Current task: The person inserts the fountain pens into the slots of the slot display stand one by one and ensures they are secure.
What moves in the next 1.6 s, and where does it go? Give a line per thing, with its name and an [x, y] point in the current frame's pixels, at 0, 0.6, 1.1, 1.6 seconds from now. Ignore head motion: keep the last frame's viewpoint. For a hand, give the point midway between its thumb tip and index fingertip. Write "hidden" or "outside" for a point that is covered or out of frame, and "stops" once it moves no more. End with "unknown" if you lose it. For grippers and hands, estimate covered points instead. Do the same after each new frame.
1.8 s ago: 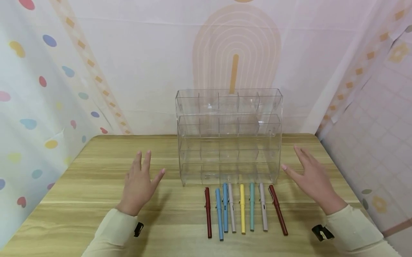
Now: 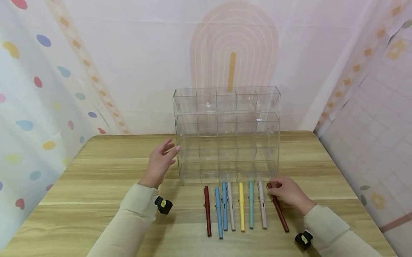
right hand: [258, 185] [257, 187] [259, 185] [267, 175]

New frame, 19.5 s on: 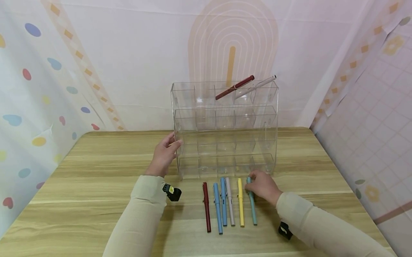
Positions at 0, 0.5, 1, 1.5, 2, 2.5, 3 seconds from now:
mint green fountain pen: [252, 201] [256, 201] [256, 203] [260, 191] [260, 168] [256, 140] hidden
right hand: [237, 182] [240, 181] [241, 181] [250, 167] [258, 148] [262, 127] unknown

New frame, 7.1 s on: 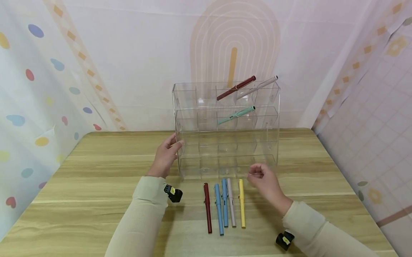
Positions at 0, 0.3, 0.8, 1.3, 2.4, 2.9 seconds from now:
yellow fountain pen: [242, 203] [242, 203] [242, 203] [242, 203] [245, 203] [246, 196]
right hand: [239, 171] [236, 176] [231, 181] [229, 183] [232, 182] [236, 173]

